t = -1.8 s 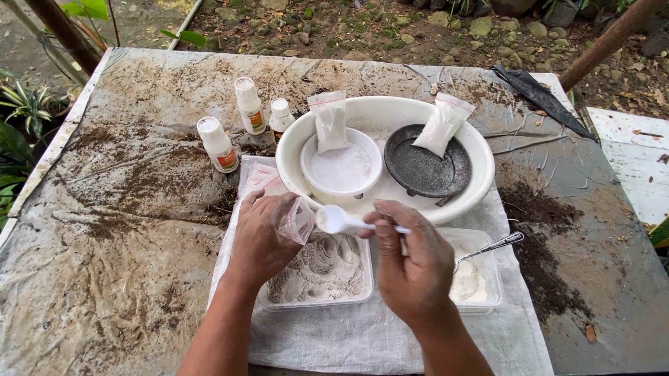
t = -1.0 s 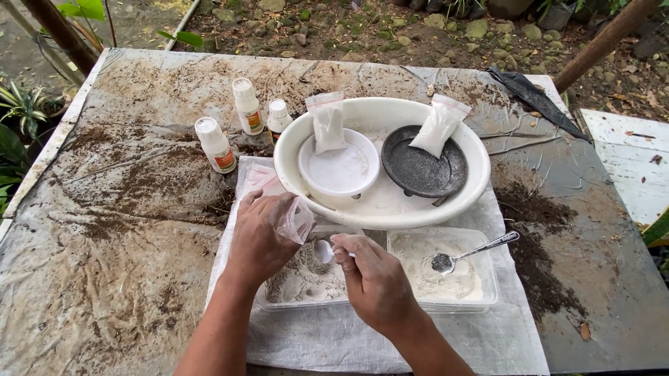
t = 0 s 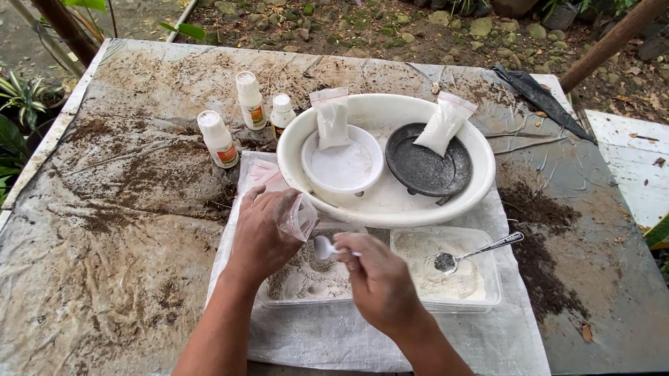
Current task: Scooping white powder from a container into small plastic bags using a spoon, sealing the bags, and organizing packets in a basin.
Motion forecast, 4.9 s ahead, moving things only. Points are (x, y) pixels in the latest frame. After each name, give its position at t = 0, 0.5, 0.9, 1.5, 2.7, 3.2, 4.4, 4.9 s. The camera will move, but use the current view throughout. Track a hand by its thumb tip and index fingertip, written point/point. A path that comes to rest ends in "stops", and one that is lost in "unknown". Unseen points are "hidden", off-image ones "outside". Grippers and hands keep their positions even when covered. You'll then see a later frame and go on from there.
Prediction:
white plastic spoon: (333, 250) (344, 243) (334, 218) (333, 251) (342, 250) (353, 241) (332, 251) (344, 217)
right hand: (342, 257)/(335, 243) (360, 248)/(354, 236) (351, 223)/(345, 208) (346, 255)/(338, 241) (350, 256)/(344, 242) (371, 243)/(368, 228) (344, 255)/(336, 247) (370, 215)/(364, 205)

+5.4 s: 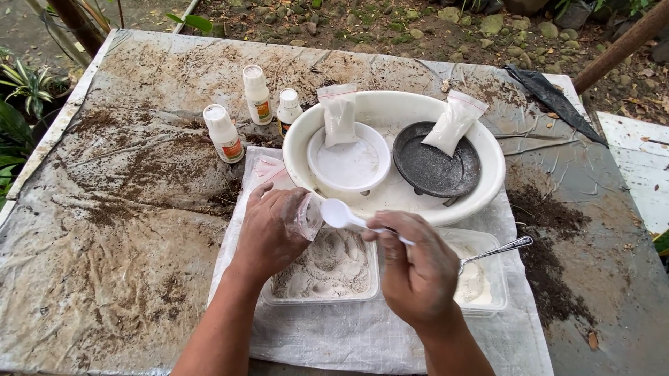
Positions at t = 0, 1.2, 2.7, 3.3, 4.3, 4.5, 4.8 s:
white plastic spoon: (355, 220) (341, 215) (347, 247) (364, 215) (345, 243) (341, 242) (356, 238)
left hand: (305, 238)/(306, 194) (314, 230)/(306, 197) (309, 231)/(305, 192) (313, 222)/(306, 196) (303, 227)/(298, 188) stops
right hand: (383, 235)/(376, 220) (362, 212)/(352, 201) (364, 253)/(355, 244) (409, 213)/(397, 202) (360, 246)/(352, 239) (355, 245)/(348, 237) (378, 241)/(371, 230)

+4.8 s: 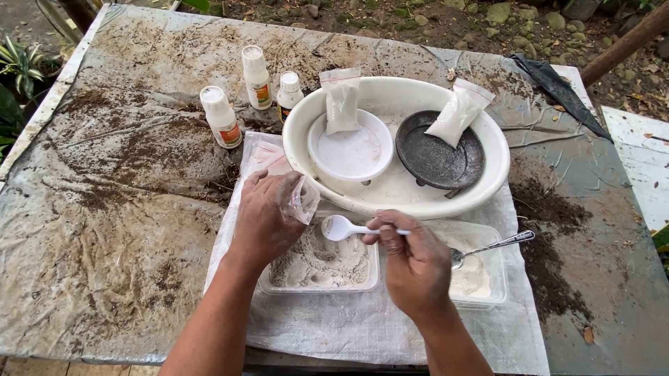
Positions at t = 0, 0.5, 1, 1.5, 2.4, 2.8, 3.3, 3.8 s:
white plastic spoon: (359, 229) (331, 208) (355, 234) (370, 220) (347, 234) (357, 230) (353, 220) (370, 222)
right hand: (382, 233)/(375, 221) (345, 215)/(336, 206) (370, 240)/(363, 231) (406, 224)/(398, 210) (366, 239)/(356, 231) (380, 233)/(372, 224) (387, 217)/(377, 205) (415, 219)/(408, 205)

